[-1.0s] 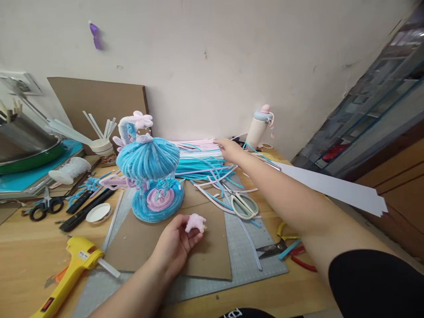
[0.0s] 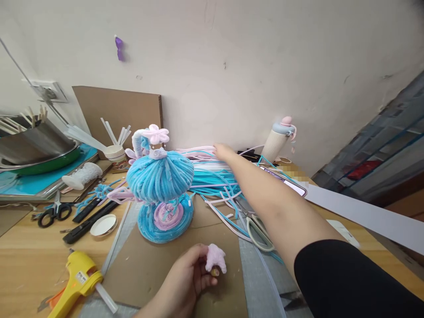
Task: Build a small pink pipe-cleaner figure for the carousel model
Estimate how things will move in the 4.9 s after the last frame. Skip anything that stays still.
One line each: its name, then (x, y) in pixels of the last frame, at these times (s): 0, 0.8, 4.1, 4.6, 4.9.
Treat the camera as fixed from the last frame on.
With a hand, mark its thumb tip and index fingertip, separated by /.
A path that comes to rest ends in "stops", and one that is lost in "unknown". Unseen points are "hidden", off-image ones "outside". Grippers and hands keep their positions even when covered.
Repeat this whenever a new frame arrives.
small pink pipe-cleaner star figure: (215, 259) (214, 256) (233, 296) (226, 281) (219, 263)
single pink pipe cleaner: (199, 148) (218, 119) hidden hidden hidden
bunch of pink pipe cleaners: (199, 148) (213, 118) (230, 230) stops
left hand: (209, 248)/(218, 254) (208, 249)/(211, 252) (225, 296)/(236, 306) (224, 296)/(229, 287) (227, 278)/(222, 249)
right hand: (213, 152)/(214, 149) (230, 126)/(233, 129) unknown

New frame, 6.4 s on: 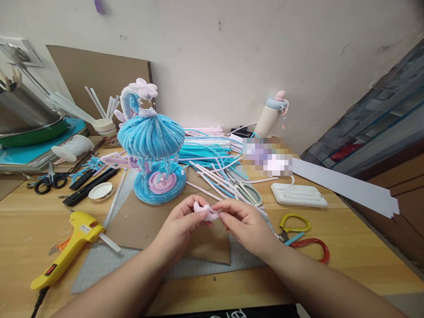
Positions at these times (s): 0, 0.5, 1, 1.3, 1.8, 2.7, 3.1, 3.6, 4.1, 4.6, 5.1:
small pink pipe-cleaner star figure: (205, 211) (204, 213) (204, 213) (203, 213) (194, 206) (200, 215) (202, 217) (205, 217) (206, 220) (203, 214) (206, 222)
single pink pipe cleaner: (229, 215) (242, 221) (242, 221) (242, 221) (210, 221) (305, 283) (257, 180) (235, 177) (235, 183) (229, 157) (243, 172)
left hand: (209, 210)/(209, 208) (214, 217)/(210, 213) (214, 216)/(210, 214) (212, 214)/(209, 217) (204, 207)/(202, 209) (207, 221)/(205, 226) (206, 221)/(202, 227) (209, 220)/(211, 221) (208, 222)/(214, 226) (212, 220)/(205, 218) (217, 229)/(211, 223)
right hand: (220, 214)/(210, 211) (217, 216)/(215, 217) (217, 216)/(214, 218) (214, 218)/(211, 218) (212, 224)/(215, 229) (216, 222)/(214, 224) (210, 216)/(221, 227) (214, 216)/(219, 220) (213, 217)/(217, 222) (220, 216)/(214, 214) (225, 218)/(215, 227)

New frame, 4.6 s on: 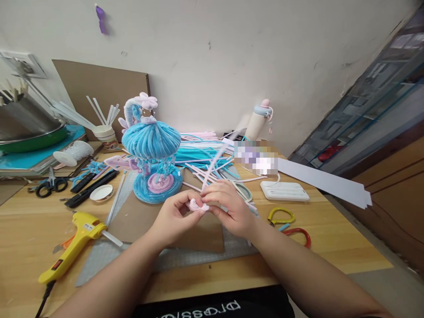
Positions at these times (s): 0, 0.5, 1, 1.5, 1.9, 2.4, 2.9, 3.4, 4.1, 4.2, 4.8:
small pink pipe-cleaner star figure: (197, 206) (200, 212) (201, 212) (200, 214) (203, 216) (200, 209) (198, 203) (196, 204) (193, 200) (194, 202) (193, 203)
single pink pipe cleaner: (219, 156) (230, 169) (233, 171) (251, 189) (243, 181) (232, 189) (221, 197) (211, 205) (212, 205) (253, 204) (249, 203)
left hand: (206, 210)/(200, 209) (210, 217)/(205, 213) (208, 218)/(206, 217) (206, 220)/(206, 220) (208, 220)/(205, 221) (205, 211)/(202, 213) (206, 209)/(204, 202) (204, 208)/(203, 205) (203, 205)/(200, 205) (203, 204)/(201, 207) (204, 210)/(197, 211)
right hand: (212, 207)/(207, 205) (217, 209)/(208, 216) (217, 209)/(210, 215) (216, 213)/(210, 217) (213, 214)/(211, 219) (211, 213)/(212, 218) (209, 201)/(210, 207) (207, 204)/(211, 210) (209, 209)/(203, 202) (210, 208)/(203, 205) (210, 210)/(206, 214)

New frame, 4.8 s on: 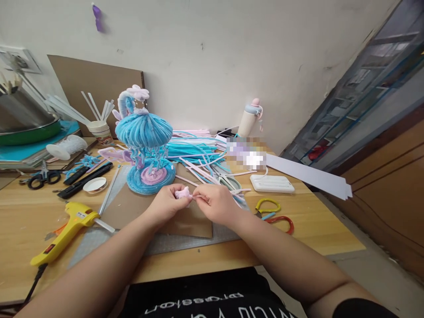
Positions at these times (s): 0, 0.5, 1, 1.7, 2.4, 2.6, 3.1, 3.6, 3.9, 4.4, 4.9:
small pink pipe-cleaner star figure: (183, 193) (187, 203) (187, 203) (188, 196) (185, 188) (185, 190) (186, 195) (188, 187) (187, 187) (186, 189) (191, 203)
single pink pipe cleaner: (235, 192) (233, 195) (224, 202) (218, 199) (214, 196) (216, 198) (215, 196) (201, 189) hidden hidden hidden
left hand: (193, 199)/(187, 200) (196, 211)/(192, 212) (192, 206)/(192, 206) (194, 199)/(193, 199) (190, 189)/(186, 190) (189, 188)/(188, 188) (193, 192)/(192, 191) (188, 185)/(189, 185) (187, 185)/(188, 184) (191, 189)/(191, 189) (194, 206)/(193, 206)
right hand: (199, 198)/(196, 202) (199, 208)/(197, 212) (195, 201)/(192, 200) (197, 198)/(197, 204) (194, 195)/(193, 190) (194, 195)/(192, 193) (196, 194)/(192, 192) (198, 189)/(198, 190) (195, 188)/(197, 189) (195, 194)/(198, 195) (197, 213)/(202, 212)

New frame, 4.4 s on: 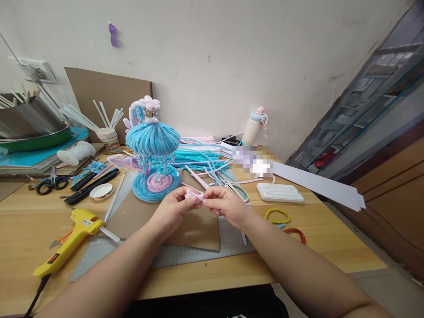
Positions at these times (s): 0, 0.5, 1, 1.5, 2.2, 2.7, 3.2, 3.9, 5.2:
small pink pipe-cleaner star figure: (194, 197) (199, 212) (198, 219) (200, 216) (193, 205) (196, 207) (197, 210) (197, 214) (195, 199)
left hand: (199, 198)/(199, 197) (203, 216)/(201, 216) (205, 227)/(201, 227) (202, 220)/(202, 224) (202, 211)/(198, 208) (203, 211)/(202, 212) (205, 216)/(200, 216) (203, 208)/(202, 214) (201, 201)/(197, 199)
right hand: (203, 203)/(205, 203) (206, 223)/(210, 222) (205, 229)/(207, 226) (203, 224)/(206, 222) (205, 210)/(206, 213) (205, 210)/(205, 211) (205, 213)/(207, 214) (206, 207)/(208, 212) (201, 202)/(205, 203)

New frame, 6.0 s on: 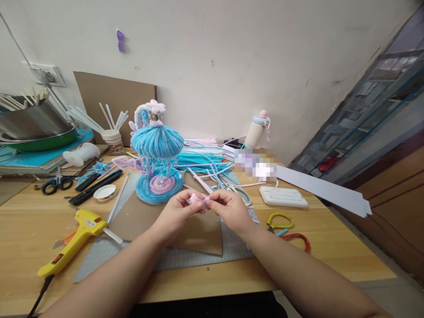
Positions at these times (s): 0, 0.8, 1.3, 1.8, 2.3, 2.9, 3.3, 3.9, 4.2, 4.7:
small pink pipe-cleaner star figure: (198, 201) (198, 204) (194, 204) (201, 217) (199, 203) (196, 199) (196, 201) (198, 199) (200, 204) (199, 227)
left hand: (204, 203)/(203, 199) (203, 206)/(204, 206) (204, 206)/(202, 206) (209, 227)/(205, 223) (203, 204)/(199, 204) (200, 198)/(198, 199) (201, 200)/(199, 199) (201, 196)/(201, 198) (200, 200)/(203, 199) (203, 234)/(204, 230)
right hand: (204, 202)/(207, 204) (205, 200)/(209, 207) (211, 204)/(206, 207) (210, 220)/(213, 224) (206, 207)/(208, 207) (206, 205)/(203, 203) (207, 207)/(204, 207) (208, 200)/(209, 203) (205, 206)/(208, 209) (211, 235)/(211, 236)

